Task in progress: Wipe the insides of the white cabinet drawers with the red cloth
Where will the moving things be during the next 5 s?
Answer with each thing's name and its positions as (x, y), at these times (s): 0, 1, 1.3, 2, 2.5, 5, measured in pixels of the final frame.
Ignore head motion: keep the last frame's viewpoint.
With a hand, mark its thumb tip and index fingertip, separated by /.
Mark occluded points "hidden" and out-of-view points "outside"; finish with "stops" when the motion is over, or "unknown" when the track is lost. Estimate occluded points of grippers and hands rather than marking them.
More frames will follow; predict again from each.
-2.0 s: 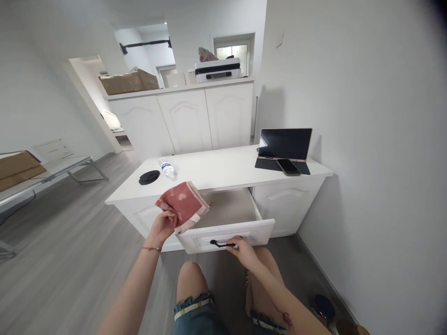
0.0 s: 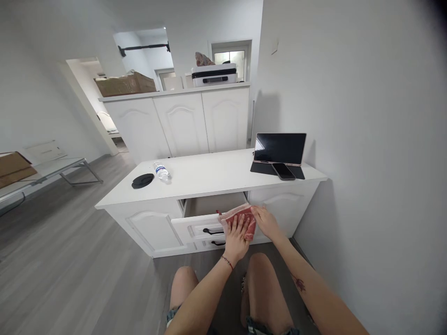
red patterned cloth: (239, 221) (197, 235) (191, 237) (241, 235) (233, 222) hidden
white drawer with black handle: (217, 243) (217, 243) (217, 243) (217, 243) (217, 243) (215, 222)
left hand: (248, 235)/(249, 219) (200, 245)/(205, 230) (201, 245)/(199, 233) (240, 232)/(243, 235) (225, 219)/(222, 221) unknown
right hand: (252, 209)/(247, 208) (246, 212)/(246, 211) (245, 213)/(244, 210) (245, 211)/(243, 210) (244, 208)/(245, 214) (224, 238)/(220, 230)

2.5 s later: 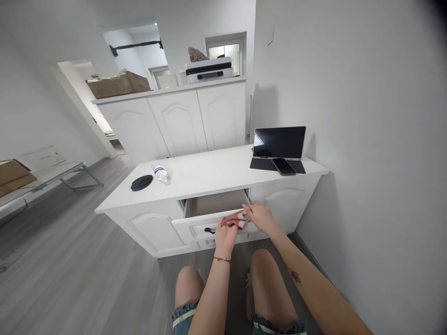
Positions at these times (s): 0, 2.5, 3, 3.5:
red patterned cloth: (234, 221) hidden hidden (197, 283)
white drawer with black handle: (209, 242) (216, 222) (216, 222) (218, 237)
right hand: (244, 206)/(246, 212) (226, 236)/(222, 229) (227, 238)/(221, 231) (231, 252)/(226, 252)

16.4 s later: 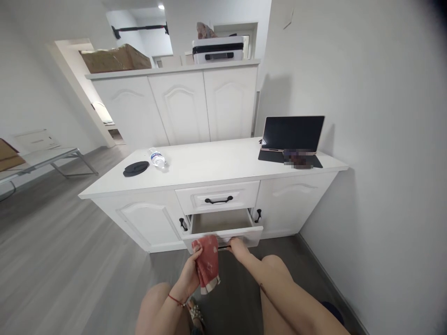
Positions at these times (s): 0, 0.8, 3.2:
white drawer with black handle: (223, 237) (219, 221) (205, 219)
left hand: (205, 249)/(204, 243) (207, 243)/(204, 242) (215, 213)/(221, 217)
right hand: (228, 248)/(227, 250) (223, 229)/(221, 225) unknown

